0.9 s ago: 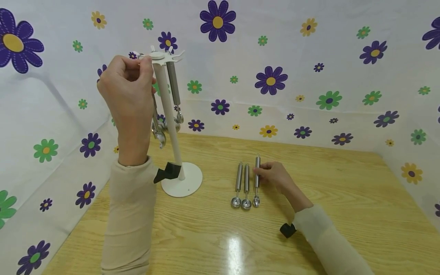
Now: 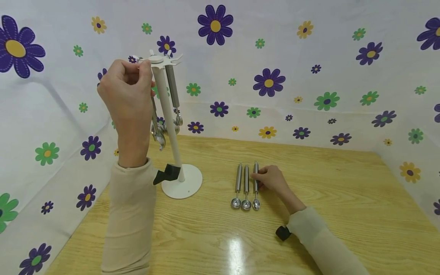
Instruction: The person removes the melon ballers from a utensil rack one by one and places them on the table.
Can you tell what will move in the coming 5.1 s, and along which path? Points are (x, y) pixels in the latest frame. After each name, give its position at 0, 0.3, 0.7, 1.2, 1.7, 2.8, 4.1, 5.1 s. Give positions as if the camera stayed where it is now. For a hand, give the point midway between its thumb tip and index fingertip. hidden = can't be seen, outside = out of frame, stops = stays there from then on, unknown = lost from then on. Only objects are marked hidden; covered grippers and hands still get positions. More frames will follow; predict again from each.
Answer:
right hand: (253, 176) (253, 176) (254, 175) (258, 168) (268, 143) (284, 80) (235, 86) (184, 79)

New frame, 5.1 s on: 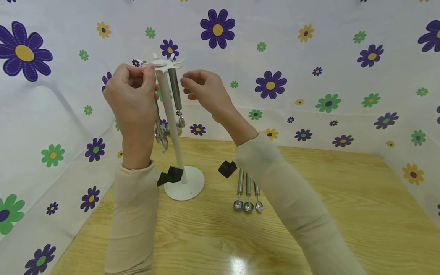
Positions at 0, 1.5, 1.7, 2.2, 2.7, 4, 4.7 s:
small oval steel melon baller: (177, 98) (192, 98) (196, 99) (200, 102) (202, 102) (228, 105) (243, 112)
left hand: (154, 71) (149, 70) (147, 68) (147, 64) (131, 52) (157, 67) (154, 68)
right hand: (185, 82) (184, 89) (187, 91) (191, 94) (193, 95) (220, 95) (237, 100)

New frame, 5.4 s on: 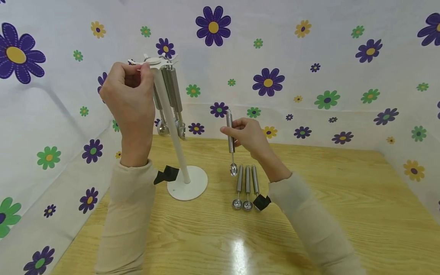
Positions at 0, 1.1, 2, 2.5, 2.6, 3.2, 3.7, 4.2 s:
small oval steel melon baller: (231, 142) (230, 169) (249, 168) (265, 170) (267, 171) (268, 175) (267, 183) (266, 187)
right hand: (226, 130) (224, 156) (244, 155) (259, 158) (262, 159) (264, 163) (262, 169) (261, 174)

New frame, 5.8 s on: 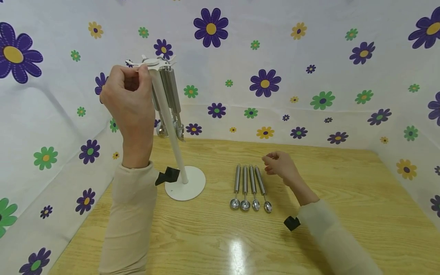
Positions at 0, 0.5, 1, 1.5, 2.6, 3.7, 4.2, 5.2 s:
large steel scoop: (177, 101) (177, 101) (177, 101) (177, 101) (177, 101) (180, 104) (195, 104) (228, 113)
left hand: (148, 71) (147, 70) (148, 71) (147, 71) (146, 71) (147, 71) (145, 68) (139, 64)
right hand: (264, 157) (272, 117) (280, 81) (276, 80) (200, 79) (172, 91) (186, 94) (214, 99)

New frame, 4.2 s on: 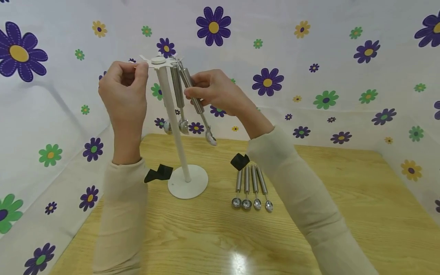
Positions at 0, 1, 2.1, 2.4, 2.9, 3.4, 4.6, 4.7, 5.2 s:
large steel scoop: (197, 103) (231, 112) (286, 130) (285, 135) (283, 152) (284, 169) (281, 185) stops
right hand: (188, 93) (216, 98) (276, 112) (275, 117) (274, 134) (275, 152) (272, 170) stops

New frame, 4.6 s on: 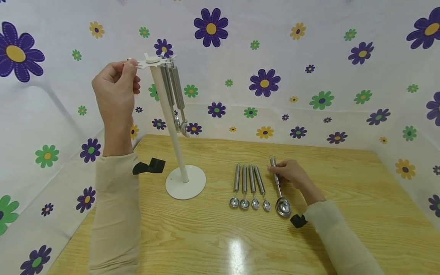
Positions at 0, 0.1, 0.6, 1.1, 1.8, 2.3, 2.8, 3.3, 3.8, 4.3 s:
right hand: (270, 170) (270, 172) (270, 173) (271, 170) (276, 151) (282, 117) (286, 98) (285, 90) (262, 89) (230, 87)

